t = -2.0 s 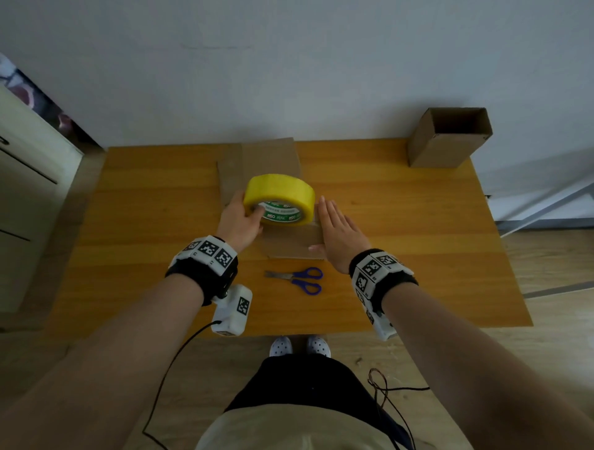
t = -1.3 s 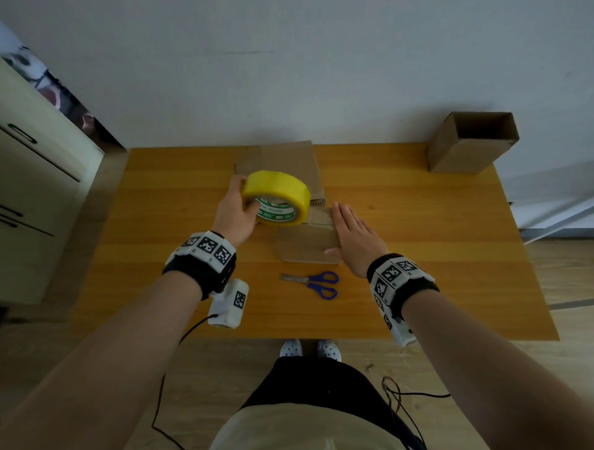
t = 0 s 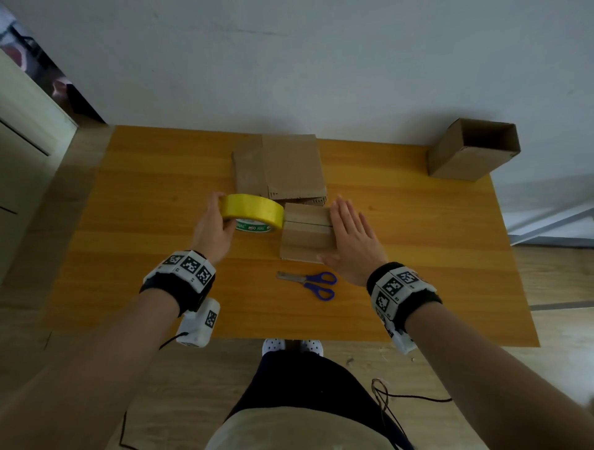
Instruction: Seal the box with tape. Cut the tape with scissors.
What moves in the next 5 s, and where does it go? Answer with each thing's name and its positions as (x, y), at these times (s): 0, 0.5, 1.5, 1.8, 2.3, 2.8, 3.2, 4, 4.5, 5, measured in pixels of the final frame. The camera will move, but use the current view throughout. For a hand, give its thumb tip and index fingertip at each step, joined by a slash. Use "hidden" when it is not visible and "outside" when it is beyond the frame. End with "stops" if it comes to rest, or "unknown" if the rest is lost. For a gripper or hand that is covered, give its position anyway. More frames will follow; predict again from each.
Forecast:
yellow tape roll: (252, 212) (265, 220) (260, 236) (266, 242) (268, 250) (265, 254) (262, 248) (264, 252) (259, 252) (258, 250)
blue-handled scissors: (310, 282) (310, 282) (310, 282) (310, 282) (310, 282) (308, 281) (310, 282) (317, 273) (311, 263) (306, 254)
small cardboard box: (309, 233) (329, 234) (334, 224) stops
left hand: (235, 218)/(228, 197) (248, 226)/(246, 208) (253, 251)/(255, 230) (266, 255)/(265, 228) (271, 257)/(278, 230) (274, 255)/(271, 237) (277, 250)/(285, 225) stops
right hand: (317, 254)/(334, 201) (287, 249)/(296, 204) (302, 245)/(297, 206) (310, 244)/(302, 208) (328, 252)/(337, 242) (325, 289)/(324, 279) (327, 288)/(327, 283) (316, 283)/(321, 297) (311, 264)/(310, 287) (304, 250)/(303, 277)

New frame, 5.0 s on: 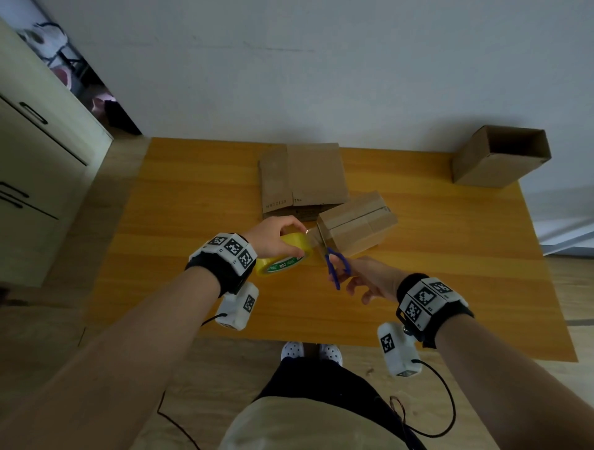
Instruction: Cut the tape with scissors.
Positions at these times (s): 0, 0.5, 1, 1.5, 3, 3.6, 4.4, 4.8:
yellow tape roll: (284, 253) (282, 253) (282, 252) (282, 250) (297, 233) (301, 231) (286, 243) (287, 240)
blue-handled scissors: (330, 258) (329, 256) (331, 256) (331, 255) (331, 249) (336, 250) stops
left hand: (306, 252)/(307, 232) (304, 250)/(305, 230) (305, 250)/(305, 229) (305, 248)/(304, 228) (307, 243)/(306, 222) (308, 243)/(308, 223) (308, 241)/(306, 225) (305, 221)/(304, 225)
right hand: (330, 254)/(327, 281) (329, 255)/(331, 281) (330, 255)/(334, 281) (329, 254)/(335, 280) (330, 251)/(338, 271) (334, 255)/(345, 272) stops

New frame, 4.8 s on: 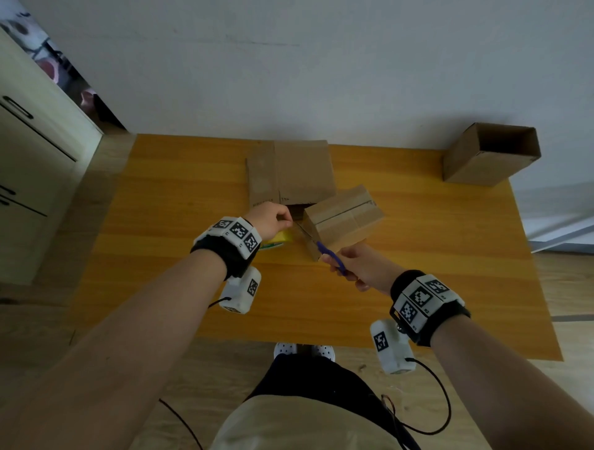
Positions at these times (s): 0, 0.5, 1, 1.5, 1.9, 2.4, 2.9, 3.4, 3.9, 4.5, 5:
yellow tape roll: (273, 240) (260, 225) (279, 244) (273, 246) (272, 249) (271, 245) (270, 241) (277, 242) (264, 259) (248, 266) (244, 256)
blue-handled scissors: (322, 248) (324, 247) (326, 248) (321, 250) (315, 247) (321, 250) (335, 263) (326, 283) (315, 282) stops
left hand: (291, 221)/(290, 225) (296, 212)/(298, 217) (297, 223)/(297, 226) (292, 225)/(290, 229) (294, 225)/(291, 231) (291, 221)/(291, 223) (306, 215)/(284, 225) (288, 226)/(288, 224) (279, 249)/(280, 238) (267, 259)/(268, 245) (261, 256)/(265, 229)
right hand: (321, 256)/(333, 272) (323, 255)/(335, 270) (321, 244)/(328, 270) (316, 244)/(321, 273) (310, 245)/(318, 270) (320, 255)/(332, 272) (325, 266)/(348, 281) (336, 293)/(345, 283) (331, 288)/(328, 287) (278, 244)/(291, 242) (275, 238)/(277, 246)

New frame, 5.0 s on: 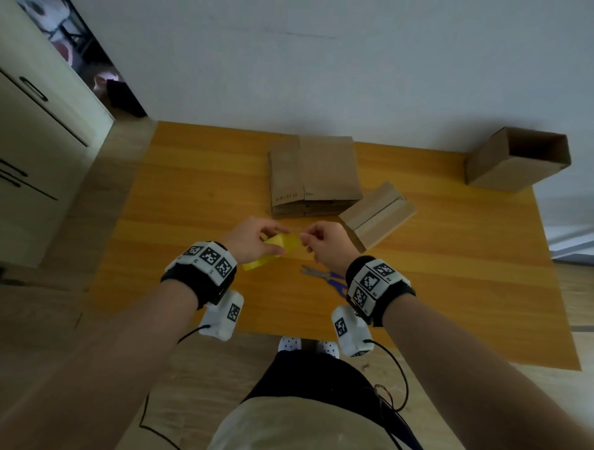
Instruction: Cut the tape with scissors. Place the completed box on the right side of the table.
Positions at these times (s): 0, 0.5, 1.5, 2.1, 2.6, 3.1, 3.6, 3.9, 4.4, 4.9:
yellow tape roll: (270, 250) (276, 235) (279, 244) stops
small cardboard box: (377, 216) (377, 216) (383, 220) (370, 222) (369, 216) (371, 219) (370, 218) (368, 218) (364, 217) (363, 230)
left hand: (287, 250)/(291, 223) (279, 257)/(277, 210) (330, 238)/(334, 228) (339, 218)/(329, 192) (360, 229)/(358, 200) (353, 233)/(348, 199) (351, 224)/(331, 193) (350, 213)/(331, 195) (353, 194)/(328, 187) (325, 200)/(332, 228)
right hand: (301, 233)/(303, 241) (297, 240)/(313, 251) (394, 220)/(418, 193) (395, 231)/(410, 210) (361, 227)/(362, 202) (377, 230)/(387, 202) (378, 226)/(404, 202) (381, 218)/(402, 208) (371, 204)/(398, 203) (414, 203)/(396, 218)

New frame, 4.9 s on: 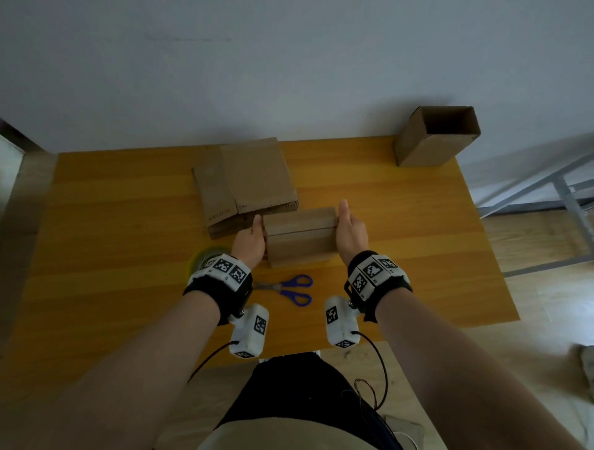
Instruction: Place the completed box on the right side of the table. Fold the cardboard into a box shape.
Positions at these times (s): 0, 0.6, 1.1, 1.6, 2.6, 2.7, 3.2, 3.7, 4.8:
small cardboard box: (300, 237) (318, 226) (310, 218) (316, 213) (440, 175) (442, 172) (448, 171) stops
left hand: (257, 213)/(271, 240) (283, 214)/(289, 215) (269, 189)/(281, 196) (284, 202)/(283, 198) (427, 172)/(420, 160) (430, 171)/(420, 156) (422, 162)/(416, 147) (369, 155)/(370, 144) (206, 197)/(204, 199)
right hand: (345, 200)/(334, 215) (358, 231)/(353, 218) (355, 218)/(351, 217) (359, 206)/(353, 213) (487, 175)/(478, 174) (488, 174)/(478, 171) (505, 161)/(499, 149) (448, 152)/(442, 136) (271, 188)/(282, 164)

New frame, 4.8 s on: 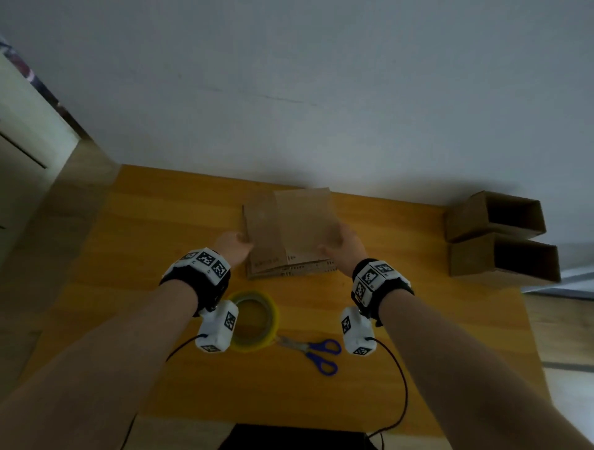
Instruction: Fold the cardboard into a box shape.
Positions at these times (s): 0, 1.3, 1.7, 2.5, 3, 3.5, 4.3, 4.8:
foldable cardboard box blank: (291, 227) (311, 221) (336, 256) (337, 275) (338, 280) (334, 285) stops
left hand: (253, 241)/(249, 240) (277, 240)/(262, 223) (302, 275)/(286, 273) (292, 272)/(287, 261) (304, 268)/(310, 270) (303, 267)/(306, 271) (318, 282)/(305, 260) (311, 290)/(309, 255)
right hand: (319, 246)/(333, 221) (353, 238)/(357, 235) (390, 273)/(386, 260) (384, 302)/(382, 287) (370, 306)/(369, 298) (384, 293)/(370, 293) (371, 287)/(364, 284) (363, 293)/(363, 285)

